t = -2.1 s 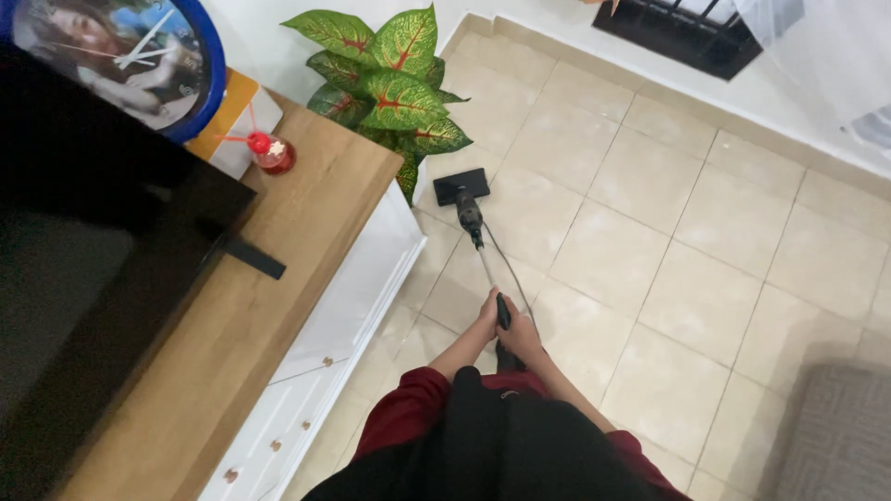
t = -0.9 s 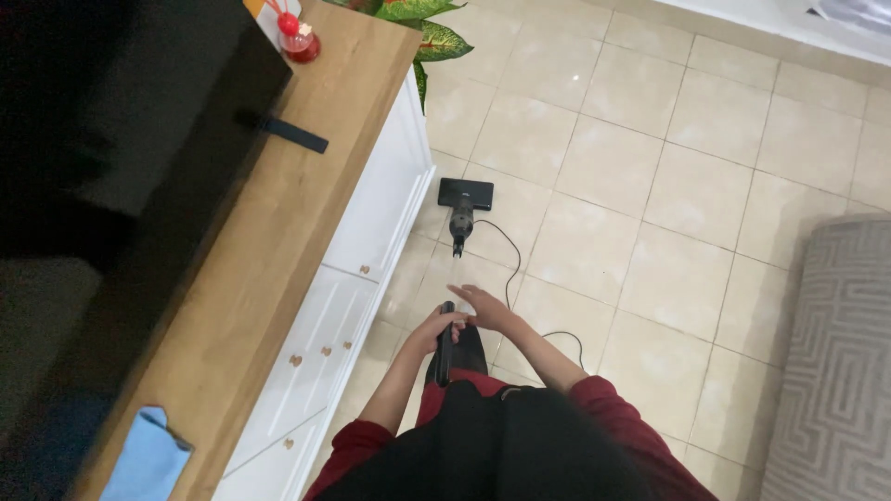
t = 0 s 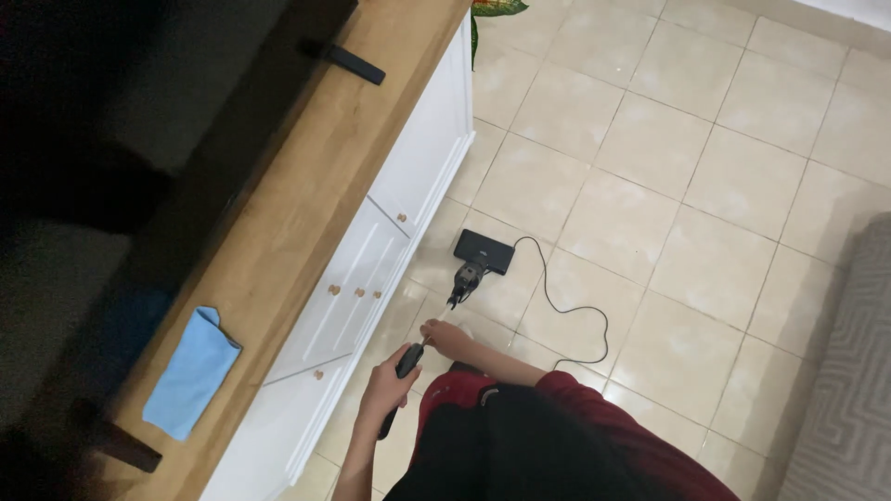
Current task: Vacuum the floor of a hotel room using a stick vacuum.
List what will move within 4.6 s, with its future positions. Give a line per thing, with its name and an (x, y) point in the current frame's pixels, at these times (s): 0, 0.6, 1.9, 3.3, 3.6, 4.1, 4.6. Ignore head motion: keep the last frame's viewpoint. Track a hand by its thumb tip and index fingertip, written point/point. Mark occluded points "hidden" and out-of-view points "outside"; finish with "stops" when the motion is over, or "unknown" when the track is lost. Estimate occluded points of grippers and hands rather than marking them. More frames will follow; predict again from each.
black corded stick vacuum: (462, 289) (507, 203) (524, 194) (553, 219) (581, 188) (582, 195) (539, 317)
left hand: (421, 366)/(411, 341) (483, 272)/(468, 253) (485, 272)/(481, 260) (533, 321)/(525, 300) (582, 266)/(570, 250) (589, 284)/(576, 269) (525, 433)/(514, 408)
right hand: (426, 343)/(425, 335) (478, 260)/(476, 254) (491, 254)/(488, 244) (531, 287)/(526, 278) (559, 247)/(554, 241) (566, 256)/(559, 251) (503, 368)/(507, 361)

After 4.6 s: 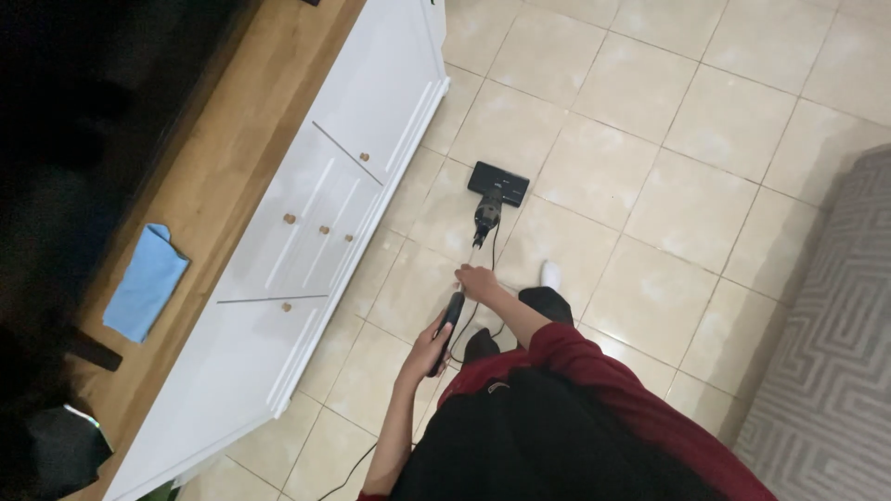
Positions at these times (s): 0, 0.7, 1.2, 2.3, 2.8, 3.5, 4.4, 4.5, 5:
black corded stick vacuum: (483, 228) (491, 223) (567, 141) (547, 235) (529, 325) (595, 261) (666, 191) (662, 194) (615, 274)
left hand: (450, 325)/(447, 308) (438, 309)/(439, 294) (549, 219)/(542, 208) (523, 342)/(517, 322) (483, 448)/(483, 421) (555, 343)/(553, 324) (644, 270)/(637, 263) (638, 274)/(631, 268) (579, 362)/(576, 353)
right hand: (456, 285)/(461, 280) (452, 284)/(456, 278) (538, 206)/(542, 204) (514, 295)/(519, 292) (494, 379)/(495, 371) (544, 298)/(547, 298) (616, 244)/(623, 235) (609, 247)/(617, 240) (563, 320)/(570, 310)

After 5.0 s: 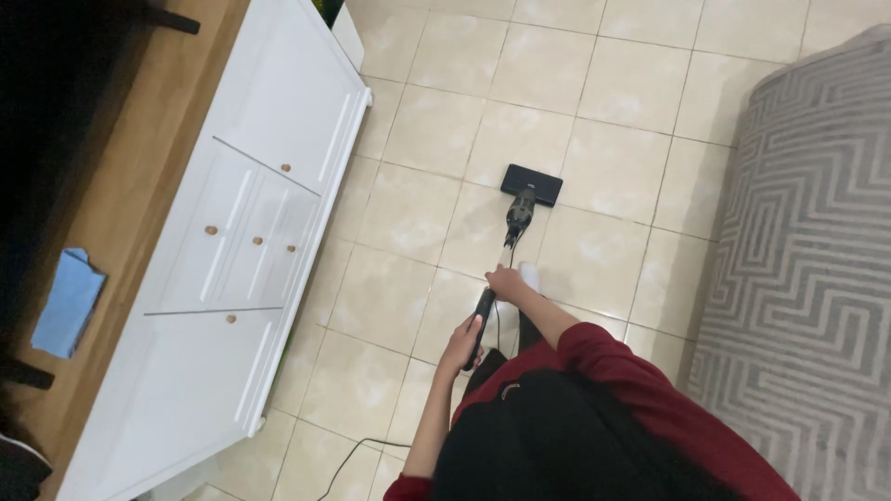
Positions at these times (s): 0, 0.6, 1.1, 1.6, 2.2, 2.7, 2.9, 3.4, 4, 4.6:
black corded stick vacuum: (514, 232) (490, 305) (522, 240) (580, 147) (574, 162) (542, 259) (535, 296) (539, 319) (618, 203) (639, 185)
left hand: (478, 316)/(483, 311) (447, 423)/(451, 408) (502, 344)/(501, 335) (562, 228)/(560, 239) (568, 254)/(569, 260) (523, 366)/(524, 382) (502, 406)/(503, 423) (496, 410)/(495, 430) (619, 281)/(619, 300) (637, 268)/(640, 290)
right hand: (485, 289)/(491, 279) (469, 372)/(471, 366) (508, 304)/(507, 296) (560, 217)/(559, 213) (561, 229)/(557, 228) (525, 317)/(522, 314) (511, 349)/(510, 345) (507, 363)/(511, 358) (598, 259)/(594, 254) (618, 244)/(618, 222)

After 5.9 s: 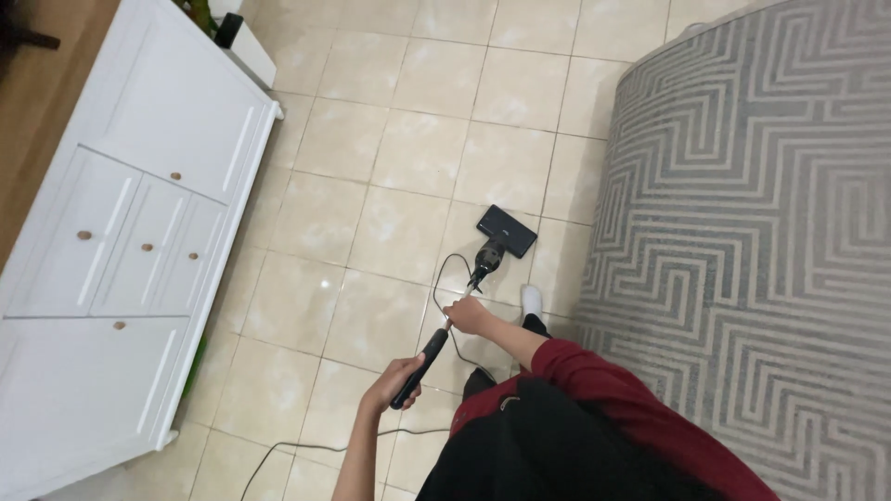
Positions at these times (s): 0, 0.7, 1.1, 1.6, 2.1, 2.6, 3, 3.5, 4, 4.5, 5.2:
black corded stick vacuum: (482, 270) (550, 165) (544, 170) (514, 242) (498, 280) (555, 217) (598, 170) (578, 187) (526, 205) (501, 238) (539, 334)
left hand: (422, 354)/(420, 377) (542, 233)/(548, 259) (528, 244)/(532, 275) (471, 333)/(467, 365) (426, 366)/(417, 397) (499, 289)/(497, 318) (557, 219)/(553, 249) (537, 241)/(530, 269) (465, 263)/(455, 291) (418, 250)/(394, 271) (470, 374)/(460, 385)
right hand: (453, 322)/(452, 316) (545, 220)/(540, 211) (533, 227)/(533, 219) (495, 305)/(488, 297) (458, 337)/(461, 328) (523, 275)/(518, 265) (562, 223)/(559, 215) (547, 240)/(545, 230) (487, 248)/(493, 244) (449, 259)/(460, 262) (496, 346)/(497, 339)

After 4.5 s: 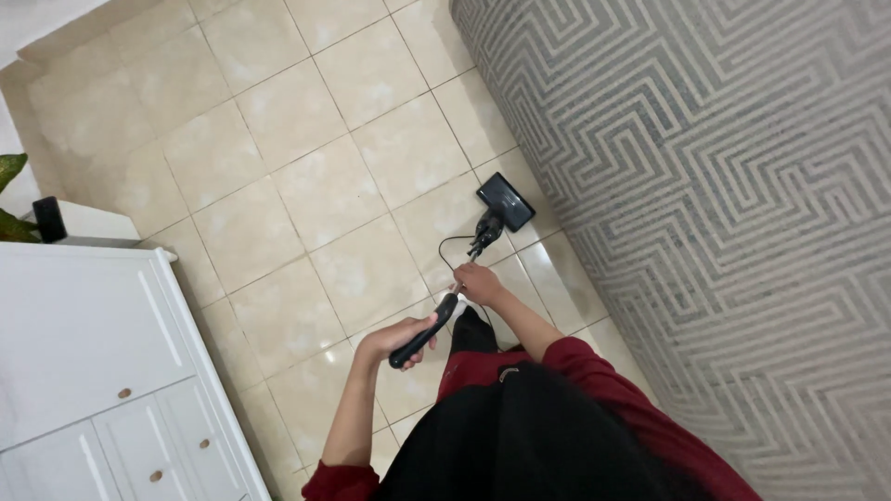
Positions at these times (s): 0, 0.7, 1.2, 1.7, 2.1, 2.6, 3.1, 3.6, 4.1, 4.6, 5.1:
black corded stick vacuum: (482, 241) (575, 288) (616, 311) (632, 322) (640, 351) (673, 416) (710, 442) (672, 376) (630, 315) (659, 323) (767, 443)
left hand: (435, 313)/(429, 347) (565, 372)/(562, 386) (676, 409)/(677, 417) (705, 406)/(706, 414) (749, 457)/(702, 407) (679, 461)/(682, 426) (759, 487)/(765, 479) (705, 423)/(695, 396) (665, 370)/(663, 348) (702, 373)/(702, 350) (838, 494)/(835, 480)
right hand: (450, 289)/(460, 283) (543, 321)/(539, 316) (595, 342)/(590, 331) (637, 329)/(621, 328) (675, 406)/(671, 376) outside/(726, 471) outside (752, 483)/(737, 445) (709, 424)/(703, 387) (743, 407)/(733, 375) outside/(871, 499)

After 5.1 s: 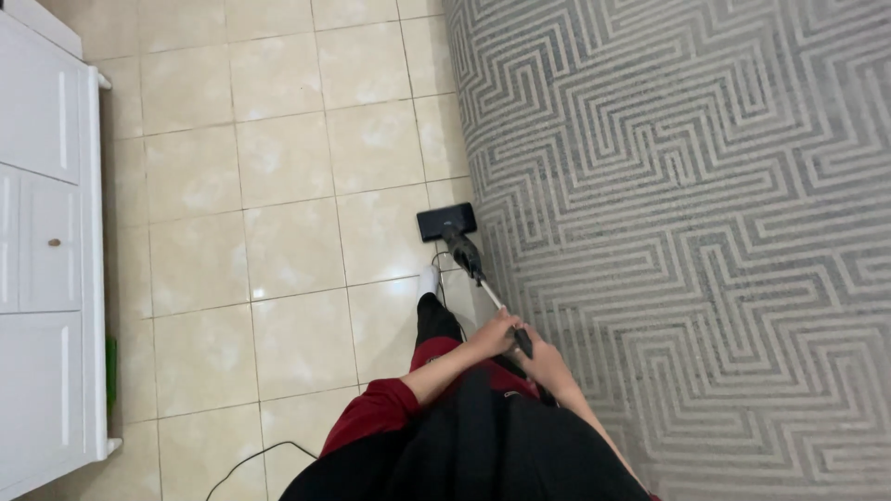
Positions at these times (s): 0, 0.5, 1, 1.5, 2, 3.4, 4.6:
black corded stick vacuum: (471, 264) (453, 223) (429, 129) (424, 127) (436, 204) (382, 402) (370, 215)
left hand: (519, 338)/(520, 325) (491, 289)/(494, 279) (446, 196)/(444, 198) (442, 204)/(469, 214) (459, 294)/(488, 301) (397, 488)/outside (407, 290)/(433, 297)
right hand: (518, 346)/(524, 319) (485, 294)/(496, 278) (445, 195)/(458, 178) (442, 196)/(450, 177) (462, 280)/(465, 260) (399, 481)/(411, 437) (400, 280)/(406, 250)

